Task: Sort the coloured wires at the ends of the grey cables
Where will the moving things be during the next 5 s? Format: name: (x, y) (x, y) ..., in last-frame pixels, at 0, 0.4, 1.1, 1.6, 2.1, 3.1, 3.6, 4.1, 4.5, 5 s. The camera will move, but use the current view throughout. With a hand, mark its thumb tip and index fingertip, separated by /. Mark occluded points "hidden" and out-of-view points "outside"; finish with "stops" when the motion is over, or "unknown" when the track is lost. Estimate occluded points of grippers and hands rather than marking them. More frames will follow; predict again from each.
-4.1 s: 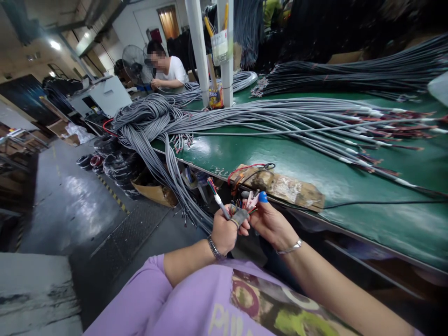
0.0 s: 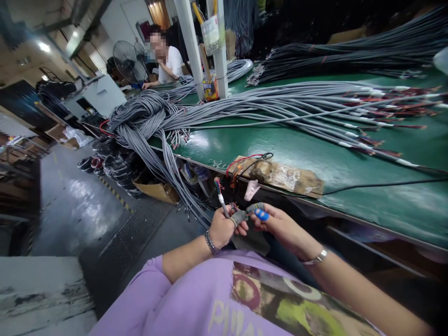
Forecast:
bunch of grey cables with coloured wire ends: (227, 214) (233, 217) (220, 212) (224, 208) (229, 202) (227, 207) (229, 205) (225, 209) (228, 207) (227, 206)
left hand: (249, 210)/(243, 220) (259, 221)/(251, 226) (239, 207)/(240, 215) (244, 200)/(243, 210) (250, 202)/(250, 209) (249, 204)/(246, 212) (252, 203)/(250, 211) (247, 206)/(244, 214) (251, 204)/(248, 212) (249, 201)/(248, 210)
right hand: (253, 209)/(252, 214) (244, 211)/(250, 217) (253, 201)/(254, 211) (256, 184)/(247, 198) (258, 181)/(246, 188) (256, 184)/(248, 192) (255, 184)/(247, 192) (253, 185)/(248, 190) (258, 186)/(248, 193) (258, 181)/(245, 187)

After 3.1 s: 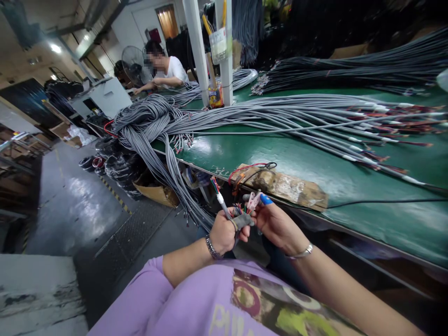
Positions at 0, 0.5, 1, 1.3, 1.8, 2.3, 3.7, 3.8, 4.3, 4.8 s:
left hand: (253, 215)/(249, 221) (255, 213)/(252, 221) (250, 216)/(246, 223) (254, 214)/(250, 222) (253, 211)/(250, 220) (252, 212)/(249, 221) (250, 210)/(247, 219) (251, 210)/(248, 219) (255, 213)/(250, 220) (234, 202)/(243, 215)

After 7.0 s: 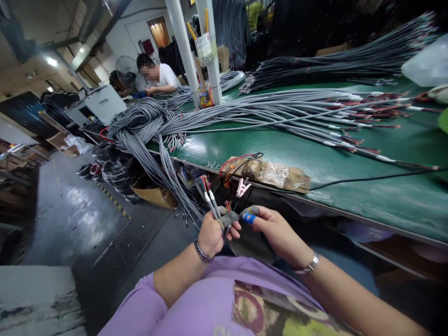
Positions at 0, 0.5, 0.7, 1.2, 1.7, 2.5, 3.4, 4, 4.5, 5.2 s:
bunch of grey cables with coloured wire ends: (218, 215) (228, 220) (227, 220) (217, 215) (226, 219) (227, 221) (221, 220) (216, 218) (218, 219) (217, 201)
left hand: (238, 214)/(233, 221) (249, 223)/(239, 226) (248, 224)/(244, 232) (235, 212)/(232, 219) (245, 222)/(239, 230) (246, 227)/(241, 234) (238, 217)/(235, 228) (233, 215)/(233, 223) (234, 217)/(234, 227) (234, 204)/(231, 212)
right hand: (242, 215)/(244, 220) (237, 216)/(243, 221) (241, 217)/(243, 223) (240, 222)/(244, 226) (236, 218)/(239, 221) (237, 221)/(240, 224) (241, 214)/(241, 219) (238, 221)/(242, 228) (237, 215)/(240, 220) (248, 186)/(243, 195)

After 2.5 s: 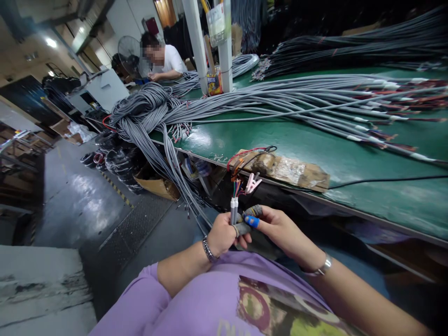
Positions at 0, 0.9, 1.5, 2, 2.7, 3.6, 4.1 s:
bunch of grey cables with coloured wire ends: (234, 217) (227, 215) (222, 213) (224, 214) (224, 196) (232, 194) (229, 200)
left hand: (254, 224)/(247, 230) (246, 213)/(242, 224) (240, 211)/(239, 219) (242, 213)/(240, 223) (242, 200)/(238, 207) (251, 200)/(243, 204) (251, 201)/(245, 209)
right hand: (246, 218)/(247, 221) (250, 211)/(249, 216) (246, 218)/(250, 225) (245, 212)/(247, 216) (259, 181)/(251, 191) (262, 172)/(250, 185) (257, 177)/(250, 188)

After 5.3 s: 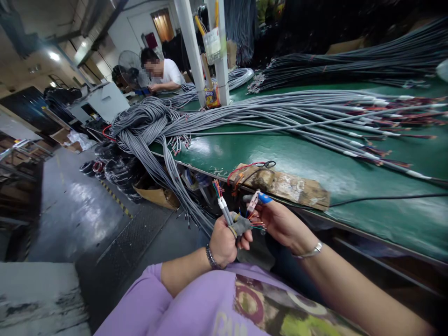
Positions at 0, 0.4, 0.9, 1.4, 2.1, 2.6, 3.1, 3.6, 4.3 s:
bunch of grey cables with coloured wire ends: (229, 218) (230, 215) (231, 216) (227, 221) (231, 222) (234, 213) (238, 214) (233, 217) (236, 212)
left hand: (249, 219)/(243, 226) (249, 215)/(245, 222) (251, 214)/(247, 222) (246, 219)/(241, 229) (253, 225)/(246, 232) (255, 215)/(253, 219) (259, 217)/(254, 223) (255, 220)/(250, 228) (257, 215)/(250, 223)
right hand: (258, 195)/(251, 202) (258, 194)/(254, 202) (259, 196)/(248, 197) (263, 201)/(252, 210) (263, 207)/(260, 216) (262, 193)/(250, 206) (259, 192)/(244, 204) (259, 196)/(252, 204) (259, 192)/(249, 200)

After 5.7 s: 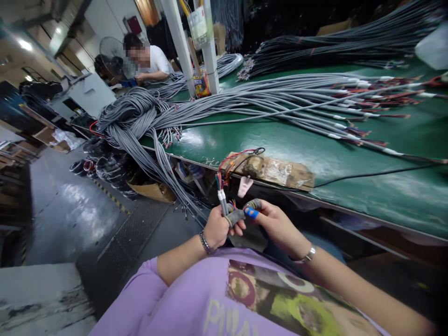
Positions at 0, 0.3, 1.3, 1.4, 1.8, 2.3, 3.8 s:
bunch of grey cables with coloured wire ends: (225, 211) (228, 213) (220, 211) (220, 211) (222, 213) (220, 213) (226, 200)
left hand: (247, 212)/(240, 221) (250, 218)/(243, 225) (238, 209)/(237, 217) (239, 210)/(238, 217) (241, 213)/(240, 219) (237, 212)/(236, 220) (247, 203)/(240, 210)
right hand: (245, 210)/(247, 213) (251, 199)/(252, 205) (238, 205)/(245, 214) (237, 205)/(242, 212) (229, 209)/(236, 213) (233, 208)/(237, 214) (251, 178)/(242, 191)

